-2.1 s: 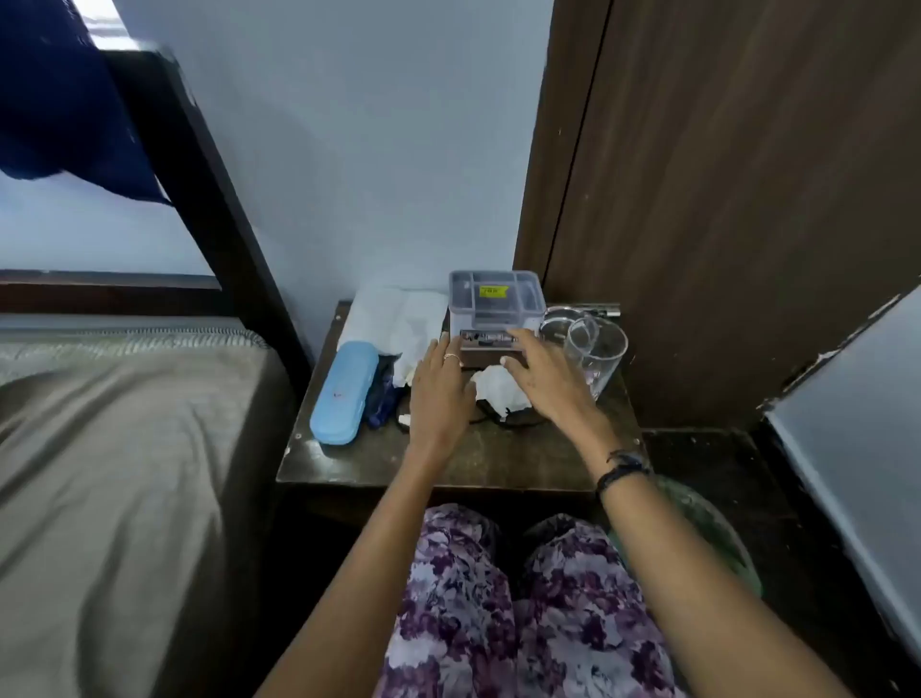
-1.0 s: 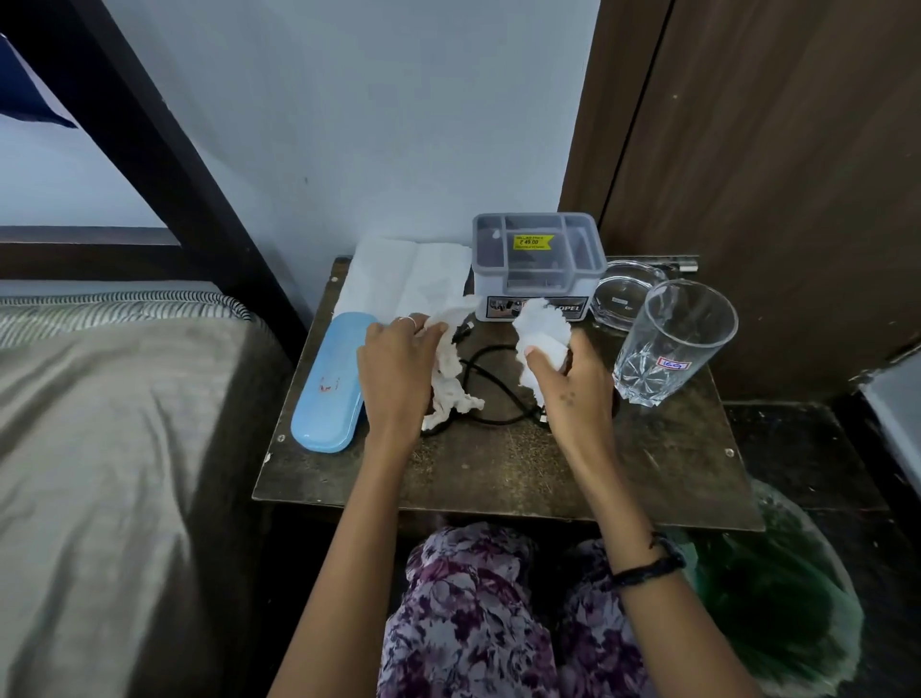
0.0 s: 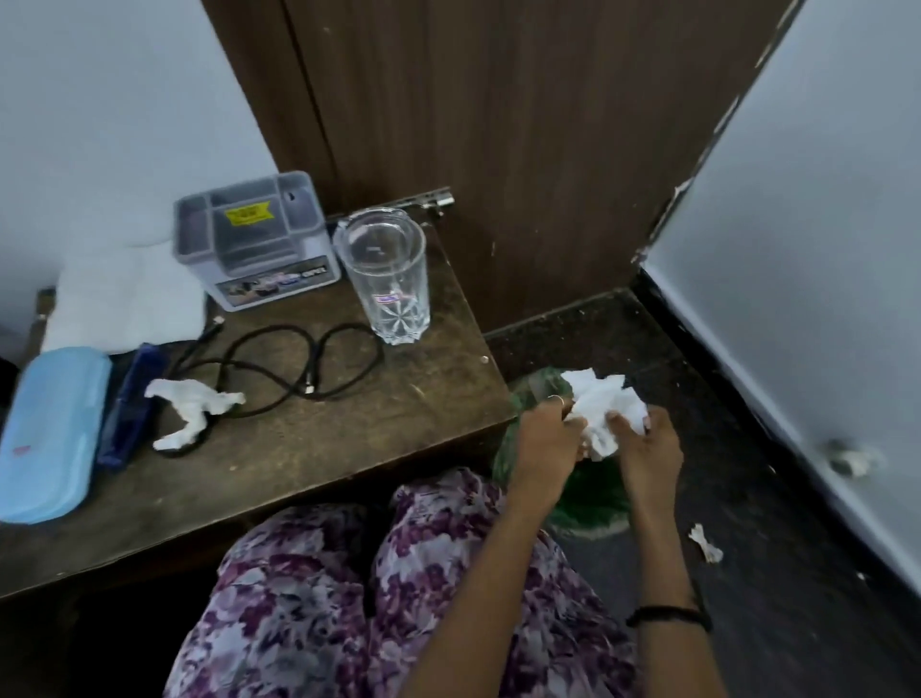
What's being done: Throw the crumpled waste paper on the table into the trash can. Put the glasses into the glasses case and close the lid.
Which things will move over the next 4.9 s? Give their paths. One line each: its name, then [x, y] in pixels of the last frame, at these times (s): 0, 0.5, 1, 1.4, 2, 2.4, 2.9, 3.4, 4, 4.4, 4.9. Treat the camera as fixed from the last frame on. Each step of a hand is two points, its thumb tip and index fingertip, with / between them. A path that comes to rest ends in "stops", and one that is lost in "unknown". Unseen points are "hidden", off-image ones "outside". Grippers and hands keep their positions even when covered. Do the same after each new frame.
twisted white tissue scrap: [190, 406] [190, 406] [190, 406] [190, 406] [208, 374] [352, 367] [592, 401] hidden hidden hidden hidden
left hand: [579, 418]/[582, 426] [571, 457]/[563, 441] [554, 381]/[571, 342] [226, 374]/[225, 332] [191, 394]/[177, 377] [324, 386]/[306, 388] [564, 418]/[577, 409] [573, 431]/[586, 425] [454, 358]/[475, 326] [255, 360]/[259, 330] [96, 423]/[101, 374]
right hand: [614, 412]/[617, 415] [602, 461]/[599, 462] [570, 364]/[553, 357] [275, 347]/[261, 349] [206, 366]/[214, 374] [370, 364]/[365, 372] [604, 406]/[602, 410] [612, 433]/[606, 450] [474, 335]/[461, 334] [255, 343]/[248, 346] [94, 396]/[91, 387]

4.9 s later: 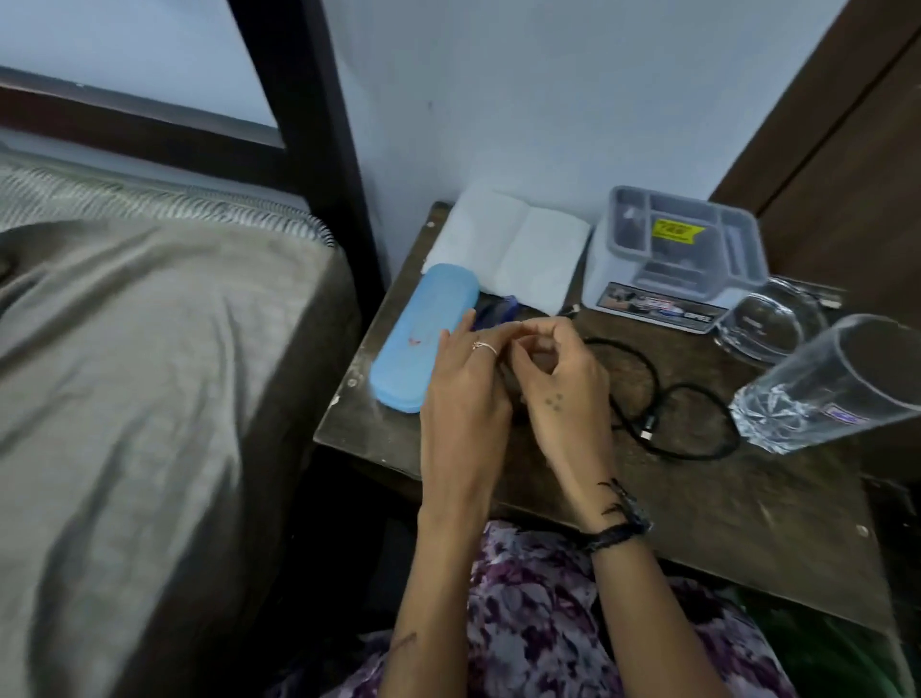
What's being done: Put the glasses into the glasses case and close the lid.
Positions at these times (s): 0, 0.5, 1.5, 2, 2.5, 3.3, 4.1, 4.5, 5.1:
light blue glasses case: [422, 334] [419, 334] [708, 454] [661, 463] [636, 485] [648, 473] [648, 474] [628, 473] [652, 473]
blue-framed sunglasses: [498, 311] [498, 311] [498, 311] [498, 311] [498, 311] [498, 311] [498, 311] [481, 349] [506, 276]
left hand: [492, 363]/[516, 323] [356, 321]/[383, 314] [702, 562]/[663, 410] [667, 534]/[641, 439] [604, 525]/[596, 440] [588, 514]/[568, 423] [594, 513]/[568, 423] [592, 510]/[569, 420] [594, 518]/[571, 427]
right hand: [505, 340]/[507, 331] [386, 312]/[463, 278] [674, 437]/[752, 397] [719, 432]/[744, 399] [671, 530]/[663, 447] [695, 429]/[693, 423] [563, 353]/[565, 329] [488, 321]/[506, 345] [526, 271]/[529, 278]

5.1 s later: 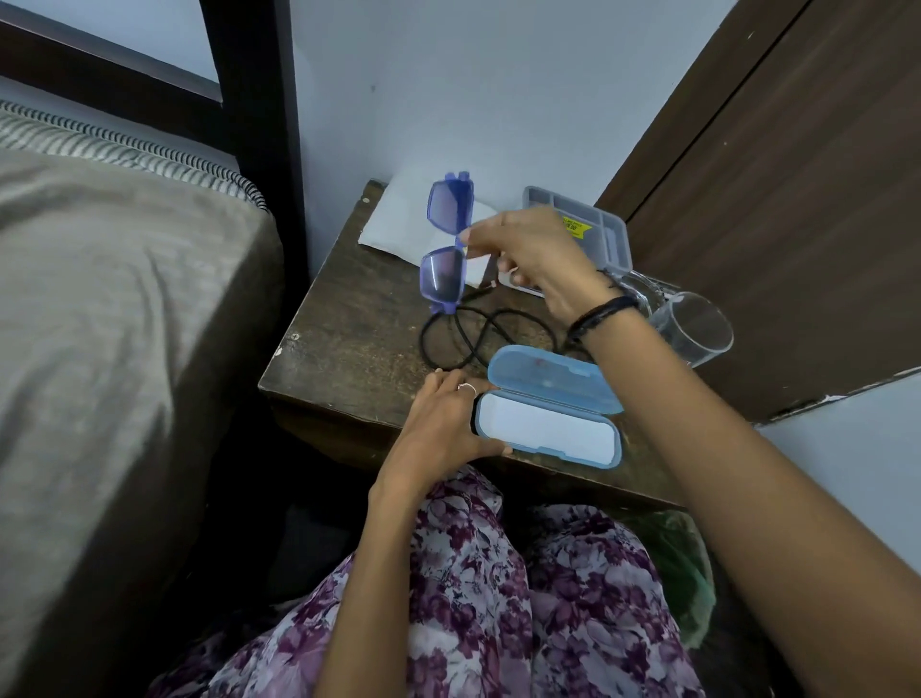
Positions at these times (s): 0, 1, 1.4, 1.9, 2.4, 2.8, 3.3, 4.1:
blue-framed sunglasses: [448, 242] [600, 416] [614, 404] [614, 409] [598, 417] [600, 424] [596, 410] [596, 410]
left hand: [508, 445]/[490, 377] [530, 387]/[534, 353] [528, 376]/[542, 361] [535, 379]/[515, 342] [507, 382]/[494, 370] [508, 384]/[500, 367] [497, 429]/[473, 349] [518, 419]/[491, 374]
right hand: [465, 238]/[467, 244] [592, 398]/[579, 391] [624, 380]/[623, 355] [629, 425]/[634, 404] [609, 425]/[606, 421] [592, 440]/[592, 437] [623, 425]/[624, 412] [572, 386]/[571, 360]

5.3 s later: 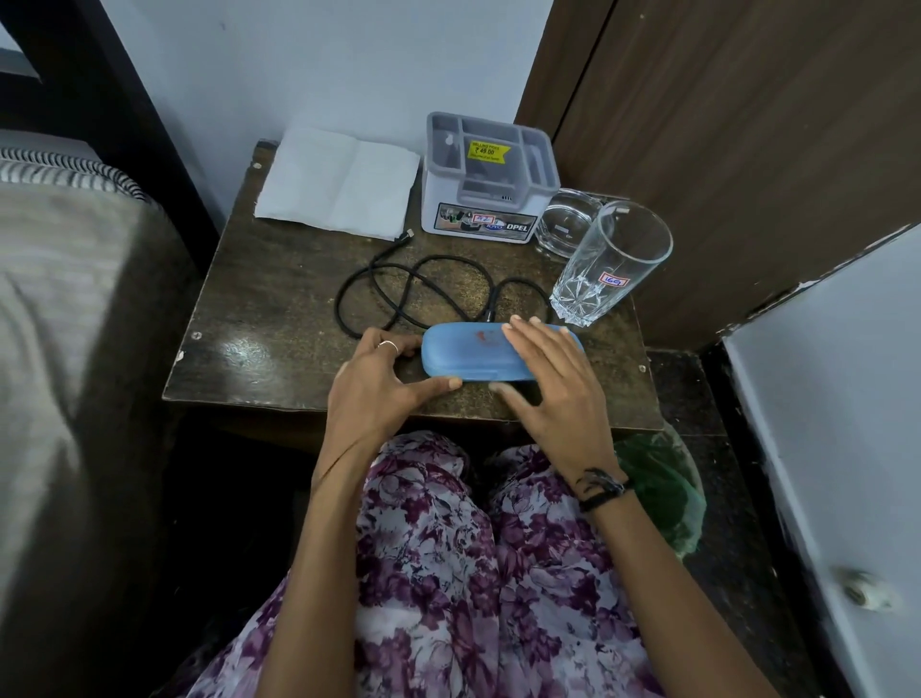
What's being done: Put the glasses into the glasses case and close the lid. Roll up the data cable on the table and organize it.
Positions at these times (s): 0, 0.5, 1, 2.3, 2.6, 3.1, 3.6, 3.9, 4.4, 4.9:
light blue glasses case: [494, 353] [488, 347] [317, 253] [274, 280] stops
black data cable: [429, 291] [429, 291] [429, 291] [429, 291] [429, 291] [435, 262] [436, 266] [449, 264] [481, 238] [450, 238]
left hand: [459, 374]/[424, 334] [438, 372]/[420, 309] [299, 320]/[237, 282] [428, 336]/[423, 320] [475, 315]/[478, 298] [480, 298]/[482, 320] [478, 302]/[498, 302] [491, 296]/[499, 281] [521, 219]/[516, 209] [523, 296]/[504, 308]
right hand: [495, 379]/[513, 320] [559, 350]/[565, 336] [363, 202]/[377, 185] [516, 304]/[504, 289] [523, 335]/[510, 315] [490, 296]/[492, 284] [497, 267]/[484, 251] [480, 290]/[472, 253] [482, 203]/[458, 187] [451, 225]/[445, 237]

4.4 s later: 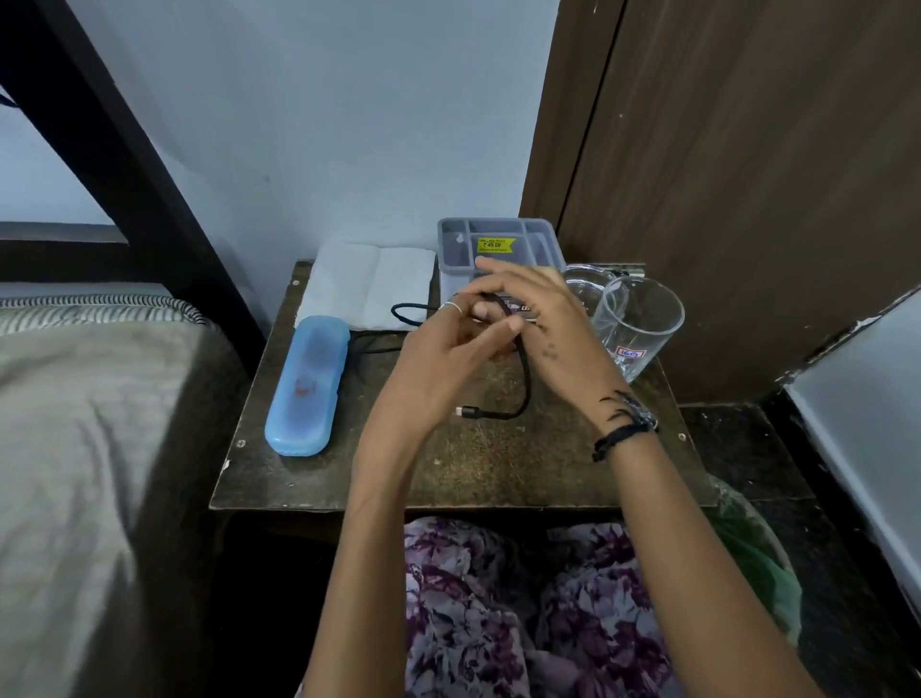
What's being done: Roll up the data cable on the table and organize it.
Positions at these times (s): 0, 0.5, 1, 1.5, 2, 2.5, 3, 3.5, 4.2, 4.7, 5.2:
black data cable: [482, 338] [454, 343] [462, 292] [499, 334] [442, 317] [470, 352] [445, 308] [488, 428] [418, 292] [465, 339] [417, 298]
left hand: [520, 314]/[517, 304] [535, 383]/[519, 394] [475, 235]/[474, 192] [460, 301]/[469, 331] [449, 272]/[470, 253] [481, 310]/[500, 356] [443, 277]/[457, 247] [487, 298]/[474, 349] [443, 289]/[434, 253] [484, 301]/[488, 353] [432, 280]/[435, 257]
right hand: [485, 301]/[463, 288] [461, 321]/[458, 330] [449, 341]/[442, 359] [481, 312]/[484, 312] [461, 337]/[444, 342] [500, 311]/[499, 307] [461, 334]/[449, 340] [497, 313]/[499, 312] [454, 348]/[443, 348] [508, 308]/[501, 297] [456, 334]/[448, 334]

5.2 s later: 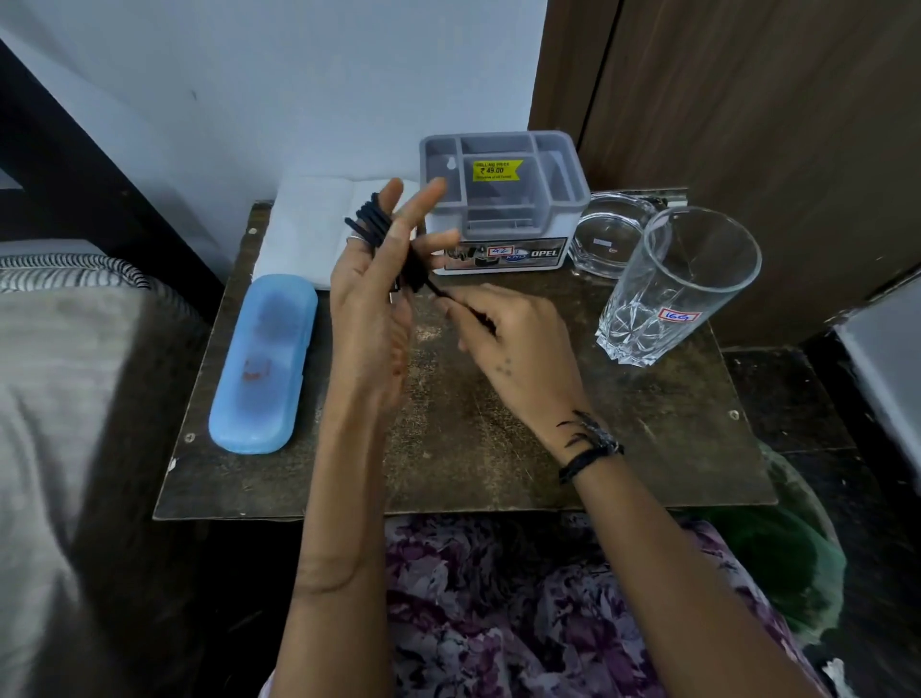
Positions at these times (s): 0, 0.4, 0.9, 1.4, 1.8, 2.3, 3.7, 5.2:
black data cable: [394, 248] [425, 253] [458, 316] [465, 320] [446, 293] [464, 294] [423, 270] [423, 312]
left hand: [405, 224]/[409, 190] [460, 257]/[447, 298] [484, 342]/[493, 353] [454, 312]/[475, 328] [433, 300]/[447, 295] [451, 290]/[463, 287] [399, 273]/[401, 260] [422, 298]/[409, 271]
right hand: [443, 296]/[434, 296] [458, 300]/[458, 294] [492, 269]/[479, 254] [479, 280]/[463, 261] [477, 278]/[471, 260] [495, 271]/[499, 250] [457, 284]/[448, 263] [454, 313]/[451, 280]

